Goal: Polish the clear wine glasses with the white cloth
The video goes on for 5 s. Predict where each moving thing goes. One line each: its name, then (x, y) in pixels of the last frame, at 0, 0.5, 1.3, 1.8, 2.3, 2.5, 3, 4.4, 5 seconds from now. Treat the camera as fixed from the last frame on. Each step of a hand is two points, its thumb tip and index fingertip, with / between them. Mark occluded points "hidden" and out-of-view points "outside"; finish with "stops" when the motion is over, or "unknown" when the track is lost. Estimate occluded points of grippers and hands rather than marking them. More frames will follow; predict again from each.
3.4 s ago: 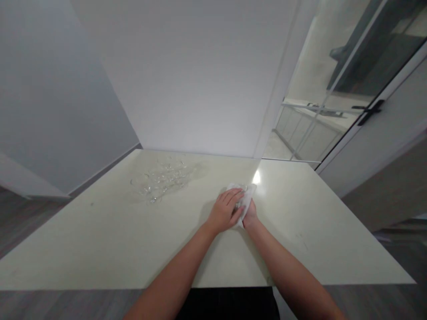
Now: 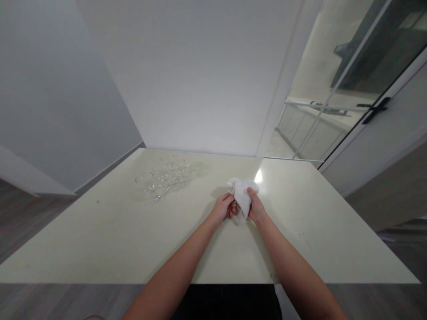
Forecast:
white cloth: (242, 195) (243, 195) (243, 194) (245, 193) (248, 196) (240, 199) (245, 211) (241, 221) (238, 218)
clear wine glass: (236, 203) (237, 203) (237, 205) (239, 204) (238, 198) (232, 200) (233, 199) (224, 202) (224, 201)
left hand: (236, 194)/(234, 202) (239, 198)/(236, 202) (242, 201)/(239, 206) (245, 202)/(243, 204) (242, 206)/(239, 201) (237, 208)/(234, 196) (242, 213)/(239, 190) (239, 200)/(229, 201) (239, 202)/(229, 199)
right hand: (247, 188)/(238, 192) (249, 185)/(240, 189) (246, 188)/(245, 187) (251, 185)/(249, 187) (251, 185)/(247, 188) (238, 194)/(237, 190) (238, 200)/(238, 196) (234, 203)/(234, 209) (231, 205)/(232, 206)

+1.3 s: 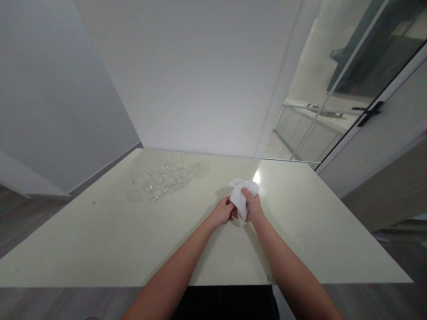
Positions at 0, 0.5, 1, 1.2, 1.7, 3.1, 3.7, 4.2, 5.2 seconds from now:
white cloth: (241, 196) (244, 195) (247, 197) (238, 200) (243, 213) (239, 222) (237, 220) (236, 222) (235, 228)
clear wine glass: (235, 206) (238, 205) (237, 200) (230, 201) (231, 200) (223, 203) (222, 203) (213, 185) (230, 193)
left hand: (240, 202)/(237, 207) (243, 204)/(241, 206) (240, 207)/(238, 202) (235, 209)/(232, 197) (240, 215)/(238, 192) (237, 201)/(228, 202) (237, 204)/(227, 201) (224, 187)/(212, 179) (231, 192)/(231, 184)
right hand: (244, 189)/(244, 189) (250, 187)/(247, 188) (249, 187)/(245, 190) (236, 196)/(235, 191) (236, 201)/(236, 197) (232, 205)/(232, 210) (230, 206)/(230, 208) unknown

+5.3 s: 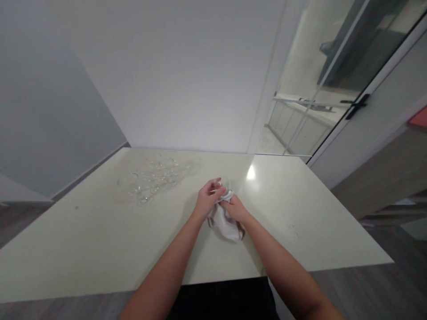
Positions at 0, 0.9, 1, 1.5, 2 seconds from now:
white cloth: (225, 223) (229, 228) (223, 224) (223, 223) (226, 200)
clear wine glass: (224, 189) (223, 193) (223, 189) (224, 189) (204, 183)
left hand: (224, 189)/(221, 180) (228, 196)/(228, 186) (226, 192)/(225, 183) (227, 193)/(226, 182) (206, 181)/(204, 172)
right hand: (218, 202)/(215, 199) (219, 210)/(216, 205) (217, 206)/(216, 200) (217, 204)/(216, 197) (231, 187)/(228, 189)

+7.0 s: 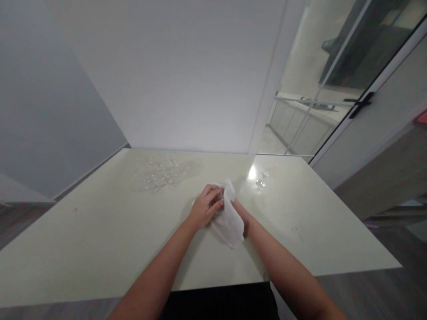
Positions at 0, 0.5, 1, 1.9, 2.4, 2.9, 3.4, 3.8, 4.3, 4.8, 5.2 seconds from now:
white cloth: (230, 219) (234, 200) (228, 208) (230, 210) (228, 211) (230, 209) (229, 210) (229, 207) (232, 212) (234, 218) (235, 226)
left hand: (222, 201)/(225, 191) (223, 208)/(223, 197) (209, 188)/(210, 193) (217, 203)/(214, 197) (206, 186)/(207, 195) (220, 198)/(216, 197) (220, 204)/(219, 199) (220, 197)/(219, 207) (221, 204)/(215, 198) (221, 202)/(218, 193) (231, 211)/(224, 198)
right hand: (220, 199)/(217, 195) (245, 182)/(234, 184) (229, 191)/(232, 187) (232, 188)/(229, 192) (220, 203)/(227, 189) (230, 190)/(232, 188) (230, 190)/(233, 188) (234, 192)/(232, 192) (229, 195)/(228, 191) (225, 199)/(224, 200) (221, 208)/(224, 210)

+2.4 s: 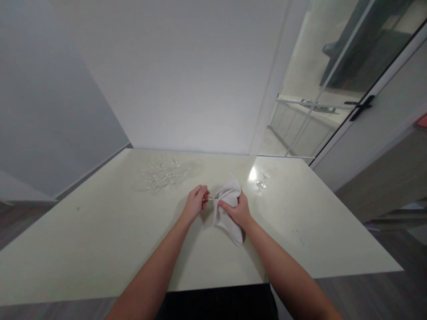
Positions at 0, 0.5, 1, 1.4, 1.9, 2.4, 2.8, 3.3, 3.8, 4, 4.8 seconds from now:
white cloth: (228, 212) (231, 210) (230, 211) (230, 208) (232, 213) (235, 219) (236, 227) (235, 227) (232, 224) stops
clear wine glass: (220, 196) (221, 197) (221, 198) (224, 197) (224, 197) (226, 197) (224, 201) (224, 199) (218, 206) (220, 203) (221, 203)
left hand: (207, 187)/(208, 195) (221, 199)/(217, 198) (221, 205)/(219, 200) (221, 198)/(220, 208) (221, 205)/(216, 199) (222, 203)/(218, 193) (231, 212)/(224, 198) (231, 211)/(224, 195) (228, 210)/(220, 205) (230, 215)/(223, 200) (231, 212)/(225, 198)
right hand: (221, 204)/(228, 190) (230, 191)/(233, 189) (231, 191)/(233, 189) (234, 193)/(232, 193) (229, 196)/(229, 192) (225, 200)/(224, 201) (221, 209)/(225, 211) (222, 201)/(219, 202) (222, 206)/(224, 207) (221, 199)/(224, 209) (221, 199)/(223, 203)

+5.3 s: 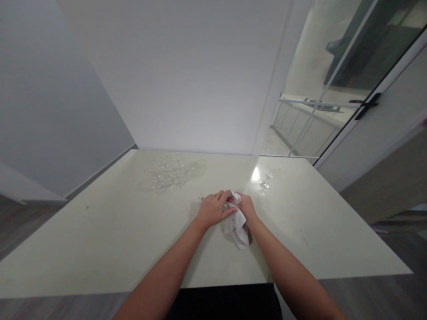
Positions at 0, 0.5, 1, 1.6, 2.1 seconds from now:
white cloth: (237, 223) (227, 214) (219, 219) (232, 226) (228, 225)
clear wine glass: (225, 202) (218, 191) (216, 189) (217, 194) (219, 191)
left hand: (237, 210)/(231, 195) (219, 193)/(216, 189) (222, 194)/(220, 186) (224, 196)/(225, 190) (221, 194)/(224, 186)
right hand: (226, 197)/(229, 204) (229, 196)/(222, 197) (219, 210)/(218, 207) (222, 206)/(218, 207) (222, 205)/(217, 202)

